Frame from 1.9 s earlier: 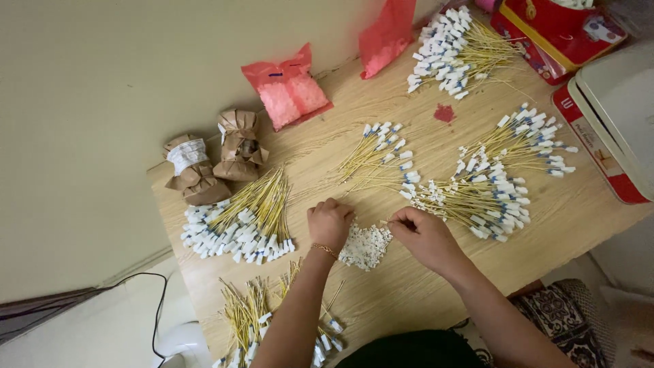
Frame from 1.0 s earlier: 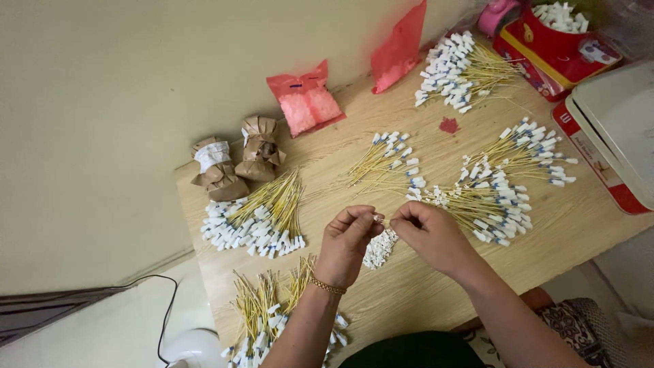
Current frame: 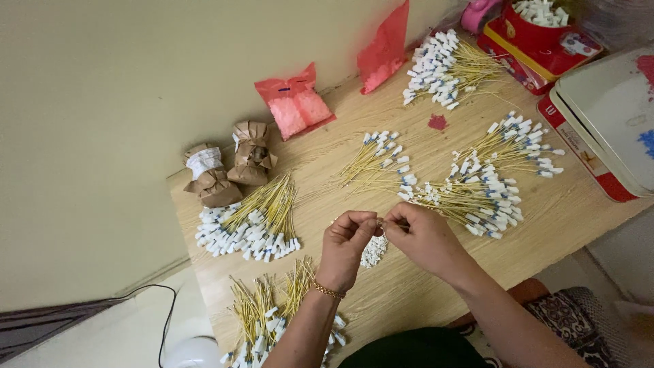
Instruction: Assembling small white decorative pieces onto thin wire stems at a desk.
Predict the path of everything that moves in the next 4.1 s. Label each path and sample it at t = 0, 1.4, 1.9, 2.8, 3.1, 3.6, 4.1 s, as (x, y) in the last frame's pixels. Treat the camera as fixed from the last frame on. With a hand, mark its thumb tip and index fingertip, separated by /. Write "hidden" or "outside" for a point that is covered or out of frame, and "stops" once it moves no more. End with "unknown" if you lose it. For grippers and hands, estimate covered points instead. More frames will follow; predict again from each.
yellow wire stem with white and blue tip: hidden (388, 206) (390, 219) (373, 226) (371, 221) (379, 214) (379, 215)
left hand: (375, 221)/(375, 216) (380, 210)/(374, 193) (360, 232)/(363, 236) (367, 231)/(366, 224) (365, 223)/(366, 221) (357, 221)/(354, 215) (358, 223)/(355, 221)
right hand: (389, 230)/(391, 234) (391, 211)/(390, 206) (427, 214)/(427, 208) (384, 232)/(381, 233) (382, 228)/(378, 227) (388, 220)/(388, 223) (387, 225)/(388, 226)

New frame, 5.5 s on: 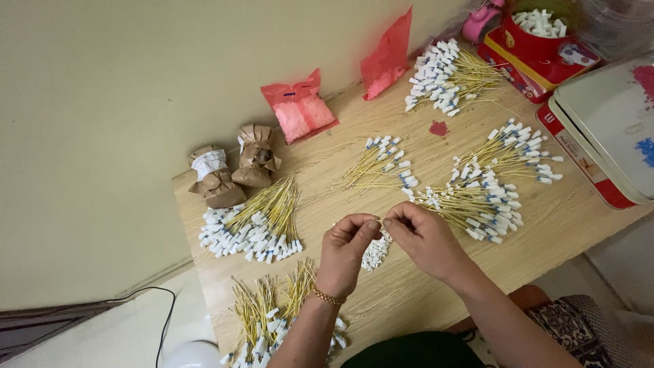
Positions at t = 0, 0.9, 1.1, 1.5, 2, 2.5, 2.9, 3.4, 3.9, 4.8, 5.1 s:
left hand: (375, 223)/(376, 221) (372, 227)/(375, 219) (366, 222)/(370, 215) (365, 221)/(370, 213) (368, 224)/(373, 218) (367, 223)/(372, 219) (367, 223)/(372, 220) (367, 226)/(373, 222) (368, 225)/(374, 222) (351, 232)/(355, 223) (351, 221)/(351, 212)
right hand: (389, 227)/(388, 231) (382, 223)/(382, 231) (387, 227)/(387, 232) (389, 230)/(388, 232) (386, 232)/(389, 234) (389, 230)/(392, 235) (388, 232)/(392, 237) (385, 231)/(386, 234) (384, 231)/(384, 234) (400, 178)/(399, 175) (397, 182)/(401, 181)

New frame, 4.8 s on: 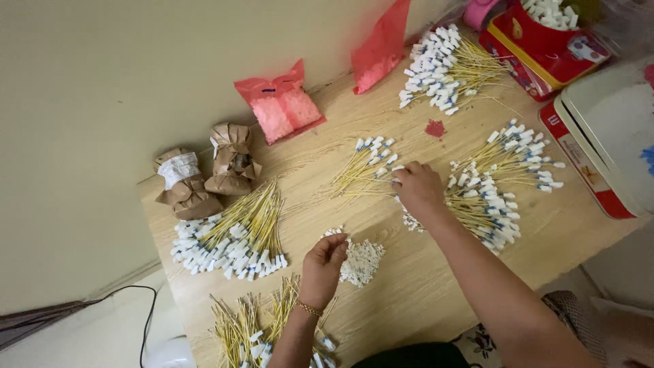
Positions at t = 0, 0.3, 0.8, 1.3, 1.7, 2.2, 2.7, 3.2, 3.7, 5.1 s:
yellow wire stem with white and blue tip: (376, 180) (374, 183) (387, 239) (369, 258) (371, 252) (365, 254) (363, 255) (361, 254) (376, 236) (379, 252)
left hand: (344, 249)/(347, 238) (344, 240)/(344, 229) (372, 251)/(372, 248) (368, 272)/(368, 274) (363, 271)/(363, 261) (357, 265)/(358, 267) (353, 265)/(359, 269) (351, 259)/(356, 262) (314, 230)/(314, 226) (367, 259)/(366, 248)
right hand: (396, 184)/(395, 179) (394, 190)/(398, 188) (402, 261)/(395, 251) (379, 278)/(372, 273) (385, 270)/(385, 269) (382, 271)/(378, 270) (376, 267)/(374, 265) (374, 271)/(371, 270) (382, 248)/(384, 251) (388, 275)/(393, 273)

